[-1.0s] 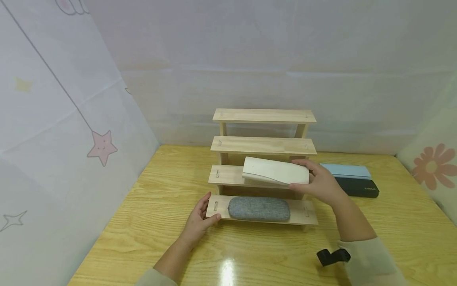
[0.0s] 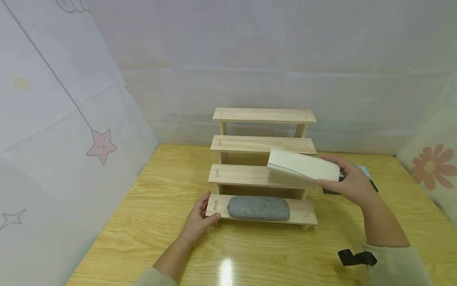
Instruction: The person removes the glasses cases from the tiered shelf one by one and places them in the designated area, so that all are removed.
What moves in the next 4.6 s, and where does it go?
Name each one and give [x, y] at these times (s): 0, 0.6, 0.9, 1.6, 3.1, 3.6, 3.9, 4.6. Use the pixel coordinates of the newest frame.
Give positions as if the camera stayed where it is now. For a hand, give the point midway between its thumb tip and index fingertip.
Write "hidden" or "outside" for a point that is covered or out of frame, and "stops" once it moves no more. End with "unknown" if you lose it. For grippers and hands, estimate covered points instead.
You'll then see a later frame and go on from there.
white glasses case: [303, 166] [329, 164] [339, 164] [362, 170] [360, 198] [356, 205] [357, 208] [358, 211]
right hand: [315, 168] [340, 169] [349, 169] [372, 175] [369, 204] [366, 209] [367, 211] [368, 215]

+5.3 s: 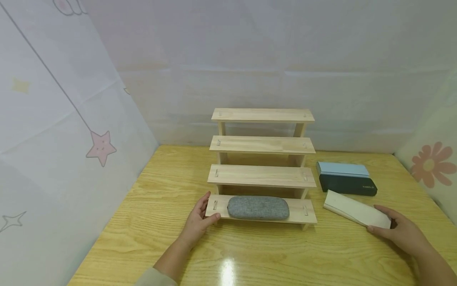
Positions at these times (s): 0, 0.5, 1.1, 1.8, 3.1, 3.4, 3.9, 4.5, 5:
white glasses case: [357, 211] [357, 208] [358, 204] [354, 199] [353, 196] stops
right hand: [366, 214] [373, 210] [377, 205] [374, 203] [359, 189] [341, 185] [316, 187] [307, 191] [289, 198]

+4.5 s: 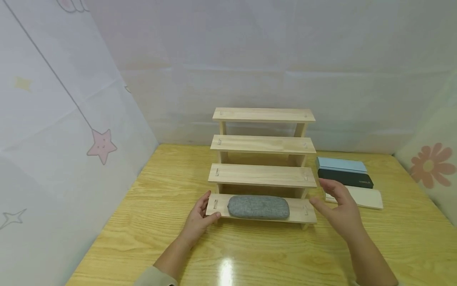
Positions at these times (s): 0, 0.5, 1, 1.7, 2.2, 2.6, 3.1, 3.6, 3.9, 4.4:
gray felt glasses case: [258, 207] [258, 207] [258, 207] [259, 207] [258, 207] [260, 208] [267, 204] [283, 200] [295, 196] [315, 190]
right hand: [308, 190] [289, 197] [276, 203] [265, 206] [265, 207] [265, 206] [273, 202] [289, 199] [302, 195] [323, 189]

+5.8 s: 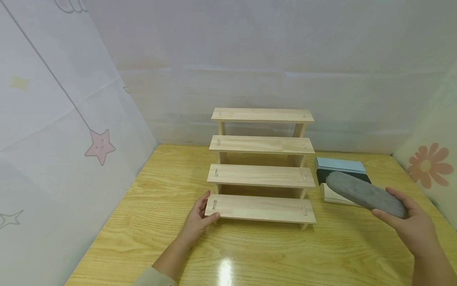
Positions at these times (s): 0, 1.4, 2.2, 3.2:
gray felt glasses case: [366, 195] [361, 216] [360, 218] [360, 214]
right hand: [374, 197] [370, 213] [368, 216] [375, 215]

